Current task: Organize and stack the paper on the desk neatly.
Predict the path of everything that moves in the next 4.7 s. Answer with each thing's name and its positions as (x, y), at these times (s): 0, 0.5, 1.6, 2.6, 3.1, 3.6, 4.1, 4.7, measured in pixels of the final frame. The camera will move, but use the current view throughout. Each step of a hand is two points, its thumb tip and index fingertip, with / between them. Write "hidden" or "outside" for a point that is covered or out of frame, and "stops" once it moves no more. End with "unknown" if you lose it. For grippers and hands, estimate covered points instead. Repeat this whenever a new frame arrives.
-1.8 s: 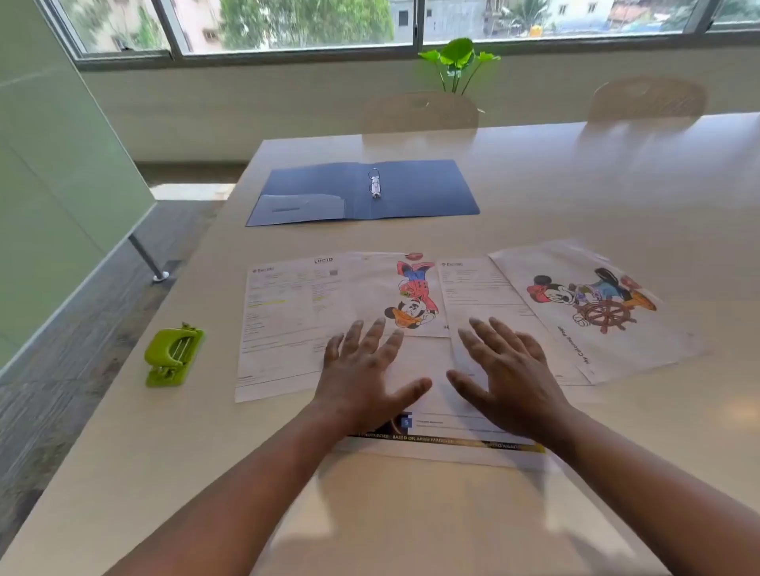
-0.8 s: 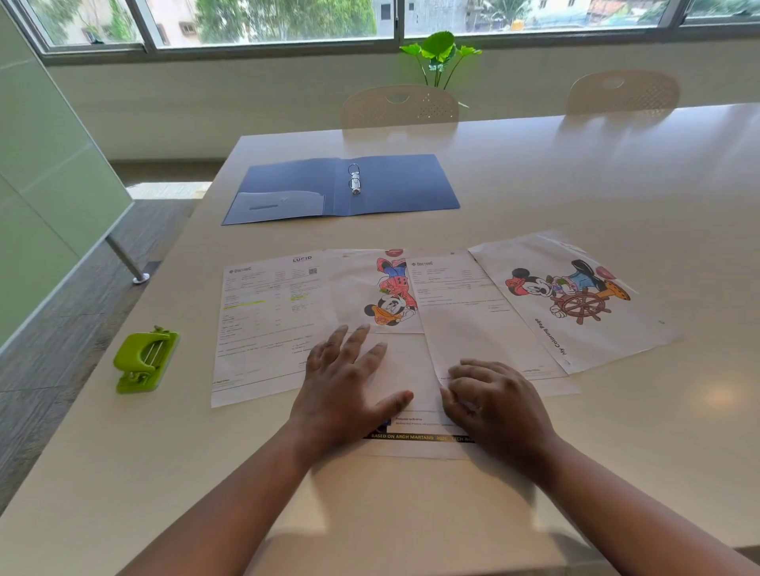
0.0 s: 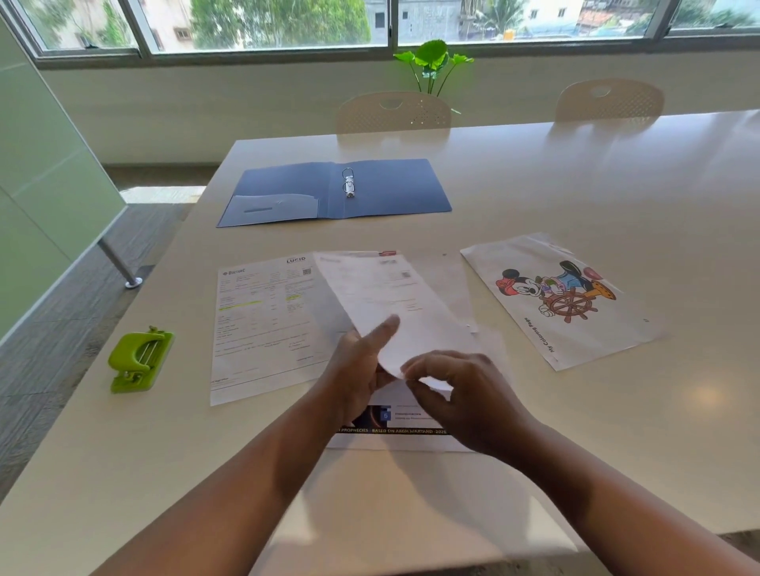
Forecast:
printed report sheet: (389, 309) (409, 324) (389, 329) hidden hidden hidden hidden hidden
Mickey with ship wheel coloring page: (558, 297) (561, 291) (457, 292) (394, 288) (427, 256) (414, 272) stops
left hand: (395, 320)/(404, 318) (386, 352)/(382, 328) (374, 345)/(377, 320) (361, 319)/(373, 303) (347, 271)/(347, 261) (338, 275)/(346, 265) (337, 275)/(348, 272) (341, 288)/(354, 279)
right hand: (410, 385)/(405, 383) (510, 341)/(526, 323) (447, 329)/(438, 310) (452, 292)/(481, 268) (471, 270)/(463, 257) (459, 275)/(454, 262) (460, 285)/(452, 274) (457, 287)/(454, 278)

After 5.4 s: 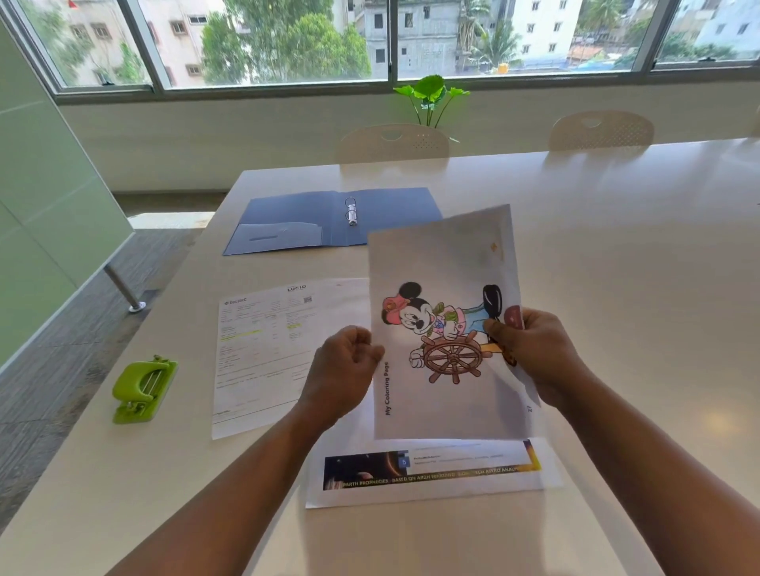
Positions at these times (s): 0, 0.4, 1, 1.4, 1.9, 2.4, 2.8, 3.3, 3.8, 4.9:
Mickey with ship wheel coloring page: (449, 329) (453, 354) (445, 356) (451, 353) (470, 359) (479, 333) (493, 314) (499, 315) (499, 315) hidden
printed report with yellow highlights: (271, 354) (264, 351) (288, 335) (354, 331) (398, 348) (425, 368) (418, 342) (423, 346) (420, 343) (453, 360)
Minnie in pink top coloring page: (349, 303) (349, 303) (349, 303) (349, 303) (349, 303) (349, 303) (349, 303) (349, 303) (349, 303) (363, 313)
left hand: (380, 341)/(377, 340) (353, 366)/(325, 338) (343, 365)/(339, 373) (405, 373)/(405, 382) (444, 390)/(444, 401) (407, 359)/(403, 349) (368, 330)/(367, 322) (372, 331)/(375, 324) (372, 333)/(377, 325) (366, 353)/(349, 329)
right hand: (488, 319)/(486, 328) (489, 346)/(489, 350) (478, 344)/(478, 350) (478, 341)/(479, 347) (451, 339)/(455, 339) (472, 360)/(470, 350) (478, 343)/(479, 336) (475, 345)/(466, 329) (473, 340)/(463, 323) (494, 353)/(492, 353)

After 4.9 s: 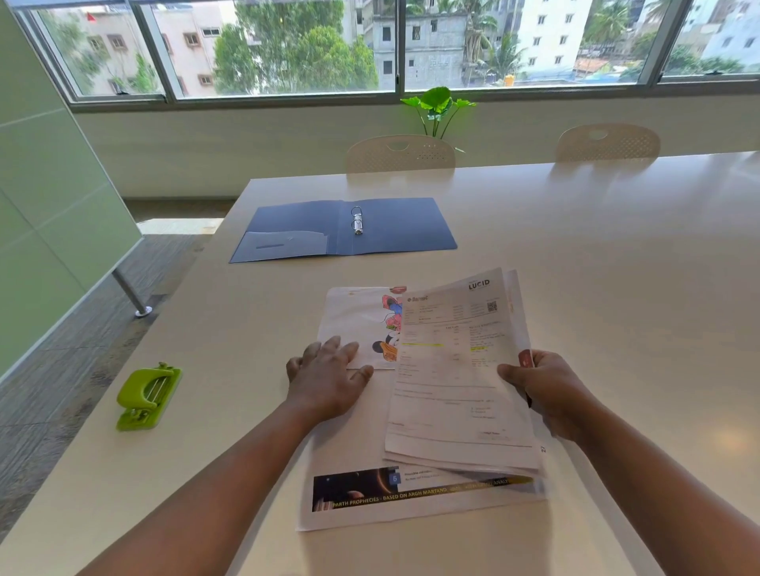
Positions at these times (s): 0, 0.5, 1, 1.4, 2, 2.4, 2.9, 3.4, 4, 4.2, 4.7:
printed report with yellow highlights: (457, 374) (458, 367) (465, 359) (465, 361) (471, 437) (475, 455) hidden hidden hidden hidden hidden
Minnie in pink top coloring page: (368, 325) (366, 324) (352, 315) (394, 308) (442, 338) (437, 355) (456, 385) (463, 374) (462, 378) (463, 378) (439, 379)
white sheet with dark space banner: (362, 439) (362, 439) (362, 439) (362, 439) (362, 439) (362, 439) (388, 476) (362, 452) (354, 414) (355, 406) (337, 407)
left hand: (369, 364)/(353, 339) (374, 364)/(352, 356) (376, 342)/(347, 354) (407, 328)/(379, 337) (474, 373)/(440, 377) (489, 392)/(455, 386) (412, 400)/(384, 365) (388, 382)/(374, 346) (368, 377)/(365, 345) (360, 364)/(334, 333) (351, 383)/(315, 340)
right hand: (499, 366)/(497, 365) (502, 367)/(499, 365) (509, 362)/(507, 356) (507, 361)/(504, 352) (503, 337)/(480, 338) (480, 360)/(479, 349) (512, 393)/(500, 371) (517, 381)/(507, 362) (513, 382)/(501, 361) (513, 381)/(501, 360) (482, 381)/(471, 357)

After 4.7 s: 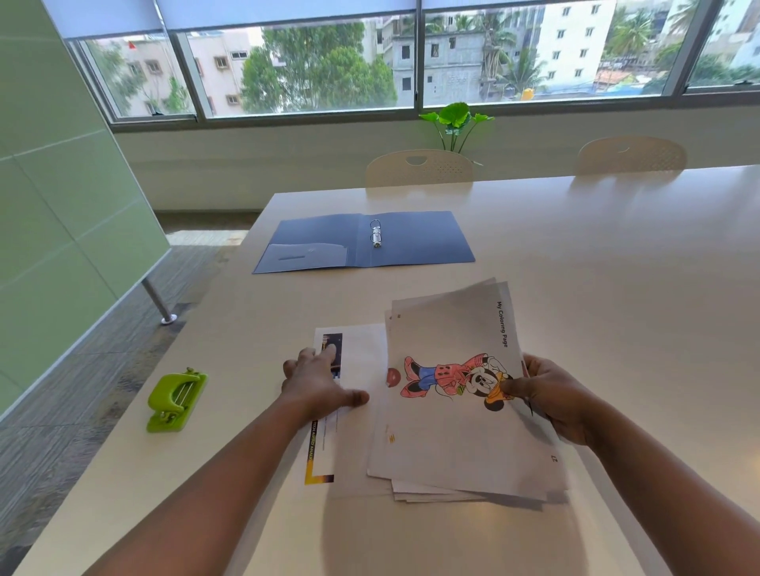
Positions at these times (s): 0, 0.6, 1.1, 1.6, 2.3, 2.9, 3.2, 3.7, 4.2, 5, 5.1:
Minnie in pink top coloring page: (457, 390) (457, 384) (462, 378) (479, 329) (504, 288) hidden hidden hidden hidden hidden hidden
white sheet with dark space banner: (356, 416) (357, 405) (361, 384) (358, 272) (406, 317) (424, 318) (432, 286) (429, 312) (411, 303) (433, 283) (434, 295)
left hand: (369, 393)/(334, 350) (373, 380)/(334, 328) (350, 366)/(338, 317) (352, 275)/(268, 162) (380, 277)/(348, 246) (385, 271)/(363, 256) (387, 290)/(388, 278) (398, 323)/(390, 312) (375, 304)/(380, 300) (333, 304)/(322, 290) (333, 308)/(322, 294)
right hand: (501, 395)/(489, 371) (502, 391)/(492, 366) (506, 385)/(500, 362) (523, 349)/(512, 331) (483, 333)/(471, 309) (473, 307)/(459, 301) (477, 297)/(472, 295) (458, 336)/(457, 330) (467, 340)/(470, 322) (501, 324)/(493, 311) (506, 328)/(495, 320)

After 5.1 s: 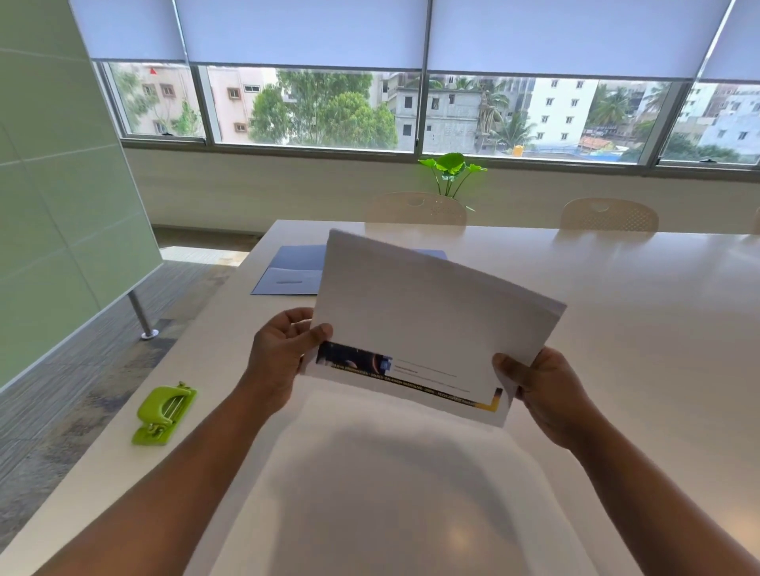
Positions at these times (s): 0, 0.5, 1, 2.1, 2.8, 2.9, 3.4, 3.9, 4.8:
white sheet with dark space banner: (430, 327) (412, 358) (413, 362) (417, 363) (418, 360) (416, 359) (416, 347) (432, 337) (411, 351)
left hand: (333, 332)/(324, 318) (349, 362)/(339, 338) (352, 371)/(339, 347) (362, 392)/(354, 369) (359, 392)/(352, 373) (358, 395)/(352, 376) (350, 373)/(342, 359) (350, 359)/(335, 357) (361, 365)/(372, 357)
right hand: (494, 362)/(484, 355) (474, 385)/(469, 383) (468, 399)/(467, 387) (467, 403)/(466, 385) (467, 407)/(467, 389) (467, 408)/(467, 391) (465, 393)/(466, 389) (482, 386)/(476, 368) (457, 390)/(459, 377)

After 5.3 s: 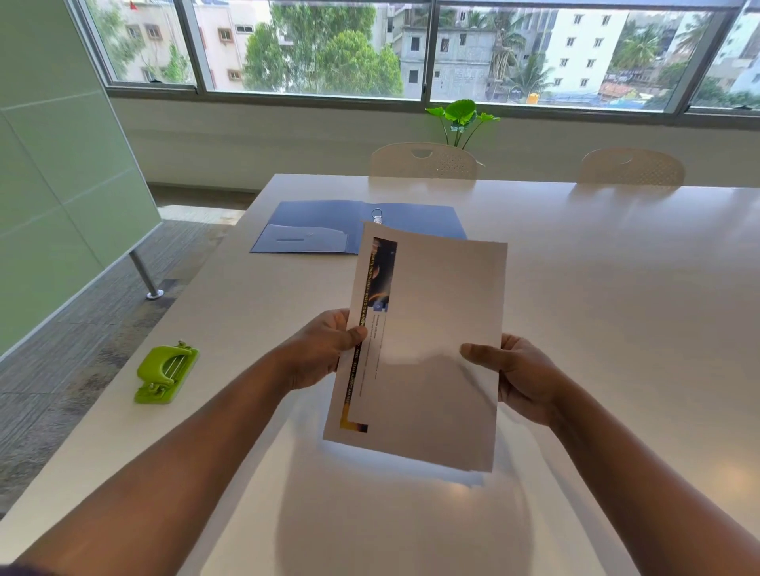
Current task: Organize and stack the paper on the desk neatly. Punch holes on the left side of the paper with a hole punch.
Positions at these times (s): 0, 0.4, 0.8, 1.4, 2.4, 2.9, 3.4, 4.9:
white sheet with dark space banner: (425, 350) (424, 351) (419, 357) (327, 369) (404, 359) (467, 367) (455, 367) (449, 366)
green hole punch: (165, 372) (165, 372) (165, 372) (133, 388) (305, 350) (375, 352) (371, 352) (368, 355)
left hand: (363, 327)/(377, 331) (364, 341)/(370, 350) (342, 348)/(334, 353) (218, 347)/(204, 333) (312, 323)/(299, 332) (380, 322)/(363, 334) (360, 332)/(363, 354) (359, 334)/(363, 352)
right hand: (464, 356)/(454, 351) (460, 353)/(463, 363) (453, 359)/(453, 361) (361, 367)/(361, 367) (439, 358)/(434, 356) (506, 370)/(500, 367) (493, 369)/(489, 366) (483, 371)/(480, 368)

